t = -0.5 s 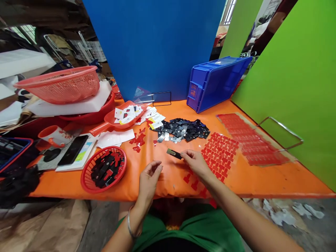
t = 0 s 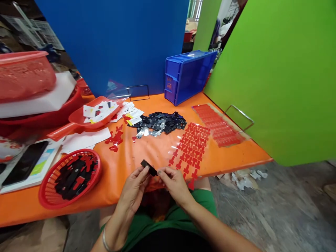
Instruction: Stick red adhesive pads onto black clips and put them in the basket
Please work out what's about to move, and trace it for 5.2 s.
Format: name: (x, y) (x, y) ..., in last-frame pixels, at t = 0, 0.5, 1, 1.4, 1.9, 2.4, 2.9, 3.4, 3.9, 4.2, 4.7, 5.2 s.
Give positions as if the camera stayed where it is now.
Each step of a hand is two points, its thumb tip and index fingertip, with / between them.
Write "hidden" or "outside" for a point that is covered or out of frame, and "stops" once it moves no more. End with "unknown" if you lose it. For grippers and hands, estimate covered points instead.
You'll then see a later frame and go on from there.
flat black clip: (149, 168) (162, 163) (179, 149) (178, 149) (175, 160) (171, 166) stops
red adhesive pad: hidden hidden (188, 155) (189, 155) (186, 157) (172, 164) stops
left hand: (148, 167)/(148, 166) (164, 161)/(162, 160) (181, 150)/(180, 150) (180, 150)/(180, 150) (177, 165)/(179, 159) (172, 172)/(174, 166) (172, 172)/(174, 166) (172, 172)/(175, 166) (172, 168)/(174, 166) stops
right hand: (160, 169)/(157, 174) (192, 155)/(190, 157) (189, 155)/(188, 156) (192, 155)/(191, 157) (186, 159)/(189, 158) (173, 166)/(177, 165) (173, 166)/(176, 165) (173, 166)/(176, 165) (173, 167)/(175, 166) (176, 164)/(176, 165) (174, 163)/(175, 165) (174, 162)/(174, 167)

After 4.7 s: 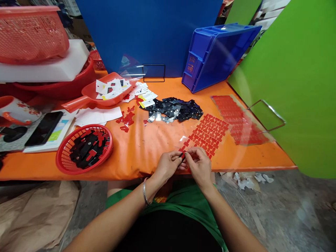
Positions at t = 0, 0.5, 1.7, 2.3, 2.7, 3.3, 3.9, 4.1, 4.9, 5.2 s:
flat black clip: hidden hidden (148, 120) (146, 129) (175, 163) (175, 155) (192, 150) (197, 146) (198, 146) (191, 149)
flat black clip: hidden hidden (152, 119) (153, 126) stops
red adhesive pad: hidden hidden hidden hidden hidden hidden (208, 152) (208, 152) (219, 151) (201, 152)
left hand: (187, 157)/(187, 156) (187, 157)/(187, 156) (151, 120)/(148, 117) (151, 130)/(150, 132) (167, 168)/(171, 168) (180, 154)/(174, 156) (195, 148)/(192, 150) (198, 146)/(198, 147) (200, 145)/(199, 145) (194, 154)/(194, 148)
right hand: (187, 152)/(187, 154) (187, 152)/(186, 156) (188, 150)/(186, 156) (190, 150)/(187, 156) (184, 158)/(180, 165) (208, 148)/(206, 149) (209, 152)/(209, 154) (209, 153)/(208, 153) (220, 148)/(219, 151) (202, 150)/(205, 151)

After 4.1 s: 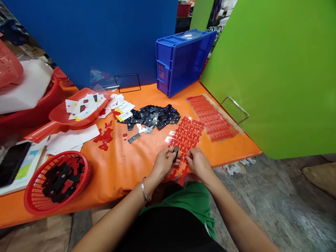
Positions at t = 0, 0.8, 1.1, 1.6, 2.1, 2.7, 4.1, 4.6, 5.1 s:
flat black clip: (175, 153) (177, 152) (169, 157) (165, 163) stops
red adhesive pad: (187, 155) (195, 154) (177, 160) (166, 163) (166, 162) (165, 163) (166, 160) (166, 163) (166, 163)
left hand: (176, 152)/(176, 154) (178, 151)/(178, 151) (172, 163)/(172, 156) (166, 168)/(168, 161) (166, 168)/(169, 162) (167, 168)/(169, 161) (168, 163)/(168, 161) (168, 164)/(169, 163) (169, 165)/(169, 164)
right hand: (188, 156)/(188, 157) (195, 152)/(195, 154) (177, 158)/(182, 157) (167, 161)/(171, 160) (166, 162)/(169, 160) (166, 162)/(169, 160) (168, 157)/(168, 159) (167, 158)/(169, 161) (167, 157)/(172, 165)

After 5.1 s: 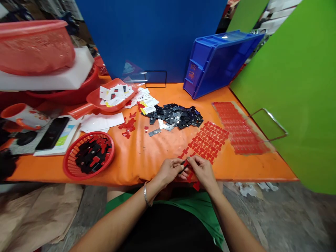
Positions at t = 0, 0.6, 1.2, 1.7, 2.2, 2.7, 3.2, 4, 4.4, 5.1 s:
flat black clip: (185, 164) (103, 140) hidden hidden hidden hidden hidden hidden hidden hidden
flat black clip: (154, 132) (154, 132) (154, 133) (158, 158) (181, 159) (184, 152) (188, 141) (187, 140) (184, 154) (182, 157)
red adhesive pad: (186, 163) (104, 139) hidden hidden hidden hidden hidden hidden hidden hidden
red adhesive pad: hidden hidden hidden hidden hidden (201, 145) (197, 144) (201, 142) (198, 147) (184, 155)
left hand: (190, 166)/(189, 165) (102, 142)/(106, 135) (139, 151)/(144, 149) (159, 158)/(161, 158) (187, 158)/(181, 158) (189, 150)/(186, 150) (192, 140)/(190, 140) (189, 141)/(190, 140) (187, 159)/(188, 154) (183, 164)/(186, 157)
right hand: (189, 157)/(191, 166) (183, 160)/(184, 165) (159, 130)/(157, 130) (178, 156)/(175, 154) (215, 162)/(212, 163) (202, 145)/(199, 146) (200, 144)/(199, 145) (203, 143)/(202, 145) (199, 147)/(202, 148) (185, 157)/(188, 157)

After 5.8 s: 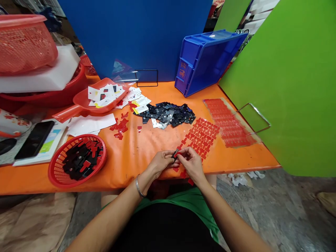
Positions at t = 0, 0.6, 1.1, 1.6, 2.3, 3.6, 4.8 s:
flat black clip: (175, 154) (176, 155) (176, 155) (175, 155) (91, 137) hidden hidden
flat black clip: hidden hidden hidden hidden hidden (190, 115) (158, 144)
red adhesive pad: (177, 151) (177, 153) (177, 154) (177, 154) (92, 135) hidden hidden
left hand: (178, 161)/(178, 154) (178, 156)/(179, 154) (178, 156)/(178, 155) (178, 156)/(178, 154) (90, 140)/(89, 136) (159, 160)/(164, 156) (156, 145)/(158, 144)
right hand: (178, 154)/(180, 154) (180, 153)/(180, 154) (180, 150)/(180, 153) (177, 151)/(179, 151) (180, 148)/(180, 156) (192, 112)/(190, 116) (164, 146)/(158, 142)

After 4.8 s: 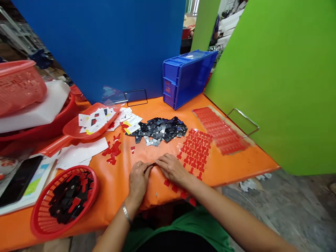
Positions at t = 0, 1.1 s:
clear sheet of red adhesive pads: (192, 157) (195, 163)
flat black clip: (153, 165) (184, 151)
left hand: (151, 165)/(153, 163) (183, 153)/(185, 152)
right hand: (159, 166)/(153, 162) (195, 158)/(193, 158)

